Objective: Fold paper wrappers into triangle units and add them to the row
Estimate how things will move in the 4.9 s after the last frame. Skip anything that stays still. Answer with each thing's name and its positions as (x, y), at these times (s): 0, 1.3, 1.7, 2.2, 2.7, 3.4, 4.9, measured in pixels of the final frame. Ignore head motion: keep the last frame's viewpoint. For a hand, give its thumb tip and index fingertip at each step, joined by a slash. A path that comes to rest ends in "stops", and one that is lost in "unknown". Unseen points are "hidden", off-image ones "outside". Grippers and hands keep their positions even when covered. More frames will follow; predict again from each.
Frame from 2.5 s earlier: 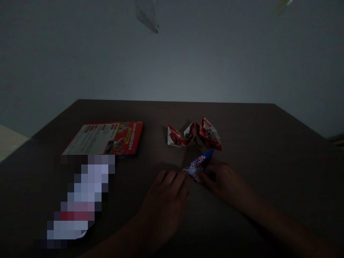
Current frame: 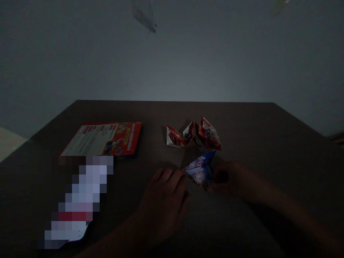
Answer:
blue printed paper flyer: (199, 171) (200, 189) (198, 190) (196, 190) (196, 190) (196, 191) (187, 214)
left hand: (189, 195)/(193, 179) (191, 195)/(190, 184) (192, 198)/(191, 181) (186, 196)/(192, 183) (185, 194)/(193, 182) (185, 189)/(190, 174) (192, 185)/(203, 175)
right hand: (211, 187)/(217, 186) (205, 177)/(206, 176) (205, 175)/(199, 163) (204, 176)/(199, 172) (204, 179)/(199, 177) (202, 179)/(197, 175) (195, 196)/(198, 193)

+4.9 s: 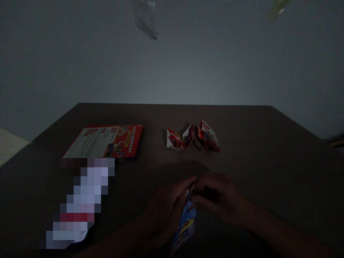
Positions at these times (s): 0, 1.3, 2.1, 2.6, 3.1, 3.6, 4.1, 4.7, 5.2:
blue printed paper flyer: (186, 219) (185, 220) (190, 230) (191, 228) (191, 224) (190, 219) (191, 210) (189, 203) (188, 196)
left hand: (191, 190)/(202, 180) (188, 194)/(191, 193) (198, 205)/(197, 217) (196, 195)/(196, 212) (194, 191)/(192, 207) (191, 187)/(186, 203) (188, 185)/(182, 204) (184, 182)/(182, 203) (183, 183)/(179, 199)
right hand: (194, 201)/(197, 198) (193, 209)/(196, 212) (201, 198)/(213, 212) (198, 193)/(212, 210) (195, 200)/(204, 218) (194, 208)/(198, 223) (196, 204)/(204, 219) (197, 202)/(206, 218) (197, 193)/(202, 207)

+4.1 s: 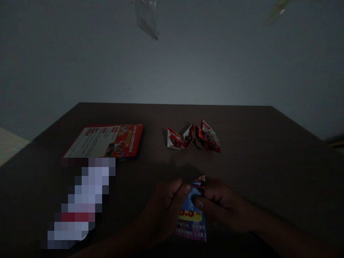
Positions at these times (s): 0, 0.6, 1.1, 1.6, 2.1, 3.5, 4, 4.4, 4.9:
blue printed paper flyer: (192, 211) (191, 204) (189, 198) (195, 193) (191, 181) (192, 189) stops
left hand: (189, 186)/(183, 205) (186, 183)/(183, 204) (184, 184)/(180, 200) (187, 193)/(183, 200) (177, 181)/(176, 168) (200, 210)/(199, 198) (190, 200)/(192, 199) (191, 193)/(189, 195) (190, 192)/(187, 193)
right hand: (197, 206)/(205, 221) (198, 204)/(207, 219) (198, 194)/(203, 208) (197, 193)/(194, 183) (199, 178)/(193, 175) (201, 207)/(192, 194) (201, 199)/(199, 202) (198, 195)/(196, 196) (197, 194)/(197, 194)

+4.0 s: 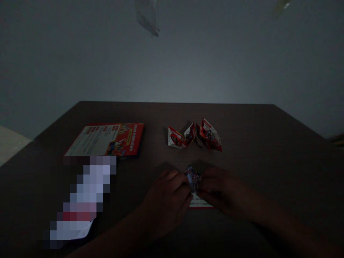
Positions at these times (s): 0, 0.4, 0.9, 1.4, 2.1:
left hand: (192, 196)/(193, 195) (192, 189)/(190, 191) (191, 188)/(189, 190) (190, 189)/(182, 189) (179, 188)/(171, 187)
right hand: (202, 195)/(201, 198) (199, 191)/(198, 192) (198, 190)/(198, 190) (198, 189)/(201, 189) (207, 189)/(212, 192)

